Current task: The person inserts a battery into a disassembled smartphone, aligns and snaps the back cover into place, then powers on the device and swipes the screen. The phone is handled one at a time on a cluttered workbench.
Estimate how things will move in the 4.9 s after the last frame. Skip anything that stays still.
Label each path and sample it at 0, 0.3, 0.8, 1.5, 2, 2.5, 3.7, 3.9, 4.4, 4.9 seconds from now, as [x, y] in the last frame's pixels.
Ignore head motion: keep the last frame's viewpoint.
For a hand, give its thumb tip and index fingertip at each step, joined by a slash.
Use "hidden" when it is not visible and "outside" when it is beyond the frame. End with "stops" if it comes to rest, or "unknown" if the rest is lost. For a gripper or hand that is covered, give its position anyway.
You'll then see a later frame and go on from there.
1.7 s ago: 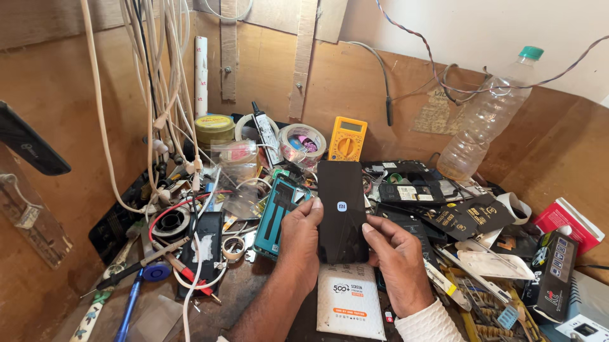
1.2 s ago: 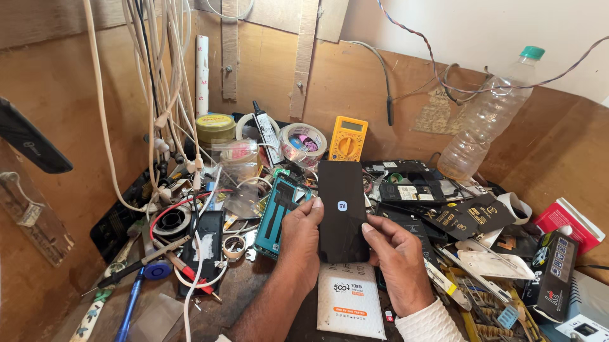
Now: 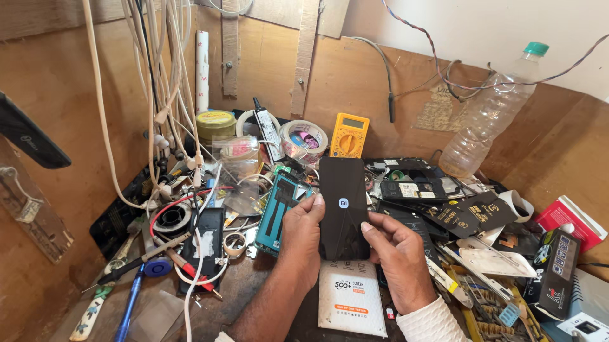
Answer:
black smartphone: [344, 208] [344, 208] [344, 208] [344, 208] [344, 208] [348, 211] [351, 212] [357, 215] stops
left hand: [319, 196]/[336, 197] [319, 196]/[336, 196] [320, 196]/[336, 195] [319, 195]/[335, 197] [319, 196]/[334, 198] [324, 199]/[339, 201] [327, 200]/[344, 201] [335, 200]/[351, 203] stops
right hand: [365, 229]/[363, 218] [364, 229]/[363, 217] [364, 229]/[363, 217] [363, 229]/[361, 217] [364, 229]/[361, 218] [350, 240]/[350, 218] [360, 225]/[354, 214] [346, 231]/[353, 213] [360, 225]/[353, 216] [394, 214]/[382, 238]

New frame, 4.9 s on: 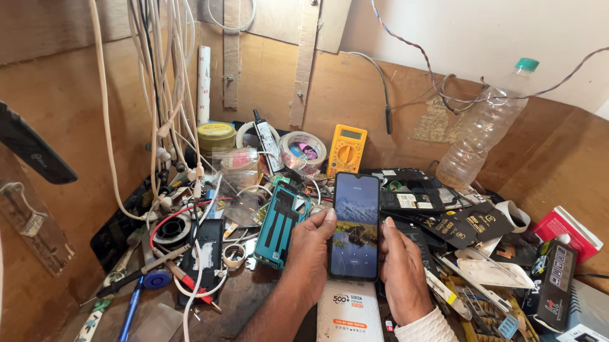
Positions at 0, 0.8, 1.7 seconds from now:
right hand: [392, 224]/[381, 249] [356, 242]/[353, 224] [362, 233]/[355, 225]

